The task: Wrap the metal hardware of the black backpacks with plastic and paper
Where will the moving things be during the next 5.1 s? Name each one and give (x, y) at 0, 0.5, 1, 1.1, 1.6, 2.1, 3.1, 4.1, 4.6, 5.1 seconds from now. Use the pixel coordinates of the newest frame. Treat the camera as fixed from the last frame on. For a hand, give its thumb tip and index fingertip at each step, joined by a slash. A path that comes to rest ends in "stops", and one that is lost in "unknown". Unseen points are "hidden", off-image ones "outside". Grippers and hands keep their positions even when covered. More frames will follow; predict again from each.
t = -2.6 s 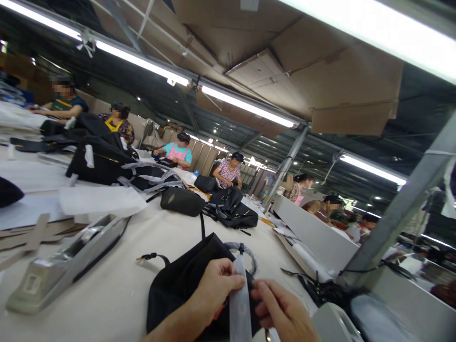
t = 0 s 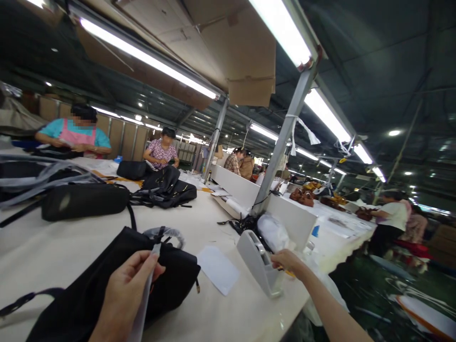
black backpack with gold buckle: (107, 285) (107, 285) (107, 285) (107, 285) (107, 285) (107, 285) (107, 285) (107, 285) (107, 285) (133, 276)
white paper sleeve: (145, 294) (148, 292) (160, 252) (163, 252) (158, 264) (148, 297) (150, 296) (155, 269) (143, 296) (97, 177)
left hand: (166, 251)/(159, 261) (165, 248)/(160, 255) (160, 254)/(165, 259) (161, 256)/(166, 261) (158, 260)/(162, 254) (153, 252)/(152, 260) (155, 257)/(146, 259) (154, 266)/(150, 253) (152, 272)/(144, 261) (84, 317)/(78, 270)

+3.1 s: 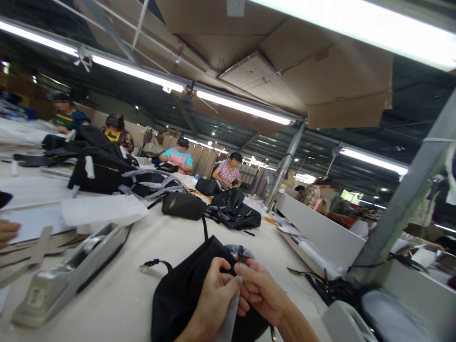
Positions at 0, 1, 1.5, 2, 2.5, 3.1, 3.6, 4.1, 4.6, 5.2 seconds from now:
black backpack with gold buckle: (191, 288) (191, 288) (191, 288) (216, 280) (200, 262) (186, 213) (188, 204) (192, 202) stops
white paper sleeve: (231, 309) (234, 284) (223, 304) (196, 194) stops
black backpack with gold buckle: (244, 217) (244, 217) (244, 217) (244, 217) (244, 217) (244, 217) (244, 217) (244, 216) (243, 238) (222, 245)
black backpack with gold zipper: (228, 201) (228, 201) (228, 201) (228, 201) (228, 201) (228, 201) (228, 201) (228, 201) (228, 201) (232, 217)
left hand: (244, 272)/(231, 270) (239, 281)/(234, 266) (238, 286)/(229, 271) (186, 292)/(184, 254) (167, 253)/(172, 240) (186, 242)/(188, 233) (185, 225)/(190, 222) stops
right hand: (239, 264)/(236, 264) (234, 263)/(233, 264) (250, 262)/(243, 263) unknown

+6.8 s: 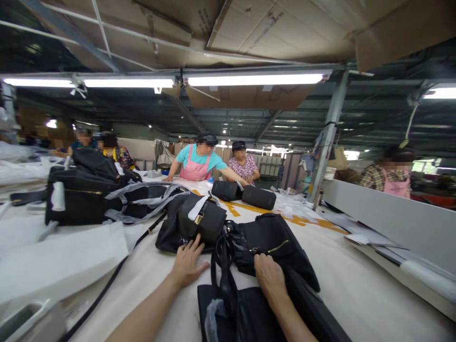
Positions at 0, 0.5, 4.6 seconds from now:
black backpack with gold zipper: (274, 247) (273, 245) (205, 288)
left hand: (207, 263)/(205, 244) (200, 278)/(202, 259) (134, 290)/(155, 285)

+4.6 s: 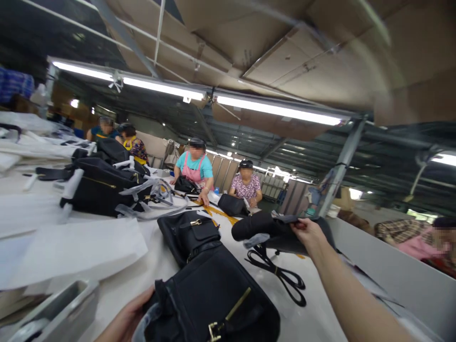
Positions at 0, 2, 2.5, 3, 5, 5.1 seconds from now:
black backpack with gold zipper: (217, 299) outside stops

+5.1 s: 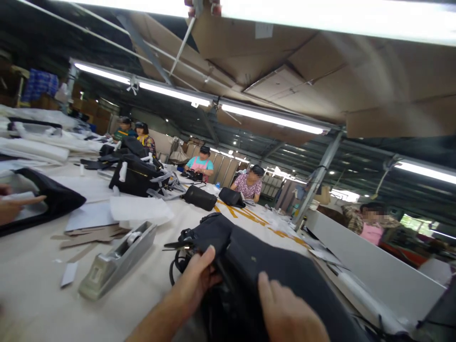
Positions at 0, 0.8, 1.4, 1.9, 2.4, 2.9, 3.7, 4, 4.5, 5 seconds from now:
black backpack with gold buckle: (267, 285) (272, 288) (261, 301) (260, 296) (259, 299) (254, 302) (260, 301) (256, 300) stops
left hand: (217, 252)/(221, 244) (253, 250)/(255, 252) (222, 239)/(244, 241) (263, 311)/(264, 302) (255, 283)/(257, 294) (254, 292)/(253, 297) (263, 310)/(254, 292) (252, 293)/(255, 299) (204, 260)/(198, 270) (242, 299)/(246, 307)
right hand: (272, 293)/(256, 282) (305, 323)/(287, 304) (270, 268)/(261, 271) (280, 269)/(264, 273) (275, 267)/(264, 266) (272, 269)/(261, 269) (275, 272)/(262, 270) (273, 276)/(265, 275) (273, 273)/(259, 270) (270, 272)/(257, 269)

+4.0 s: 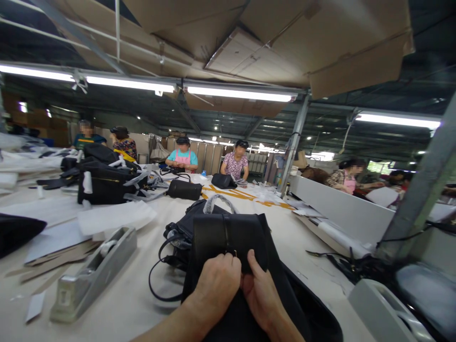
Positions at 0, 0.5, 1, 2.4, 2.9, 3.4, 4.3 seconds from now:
black backpack with gold buckle: (235, 274) (234, 275) (232, 277) (225, 274) (231, 266) (225, 266) (223, 270)
left hand: (232, 269)/(236, 273) (177, 253)/(173, 264) (216, 279)/(220, 285) (150, 274)/(162, 275) (263, 225)/(258, 235) (247, 231)/(248, 239) (257, 234)/(260, 244)
right hand: (245, 248)/(241, 249) (245, 246)/(237, 246) (243, 246)/(234, 246) (235, 252)/(232, 251) (226, 268)/(225, 259) (260, 271)/(257, 285) (270, 258)/(264, 262)

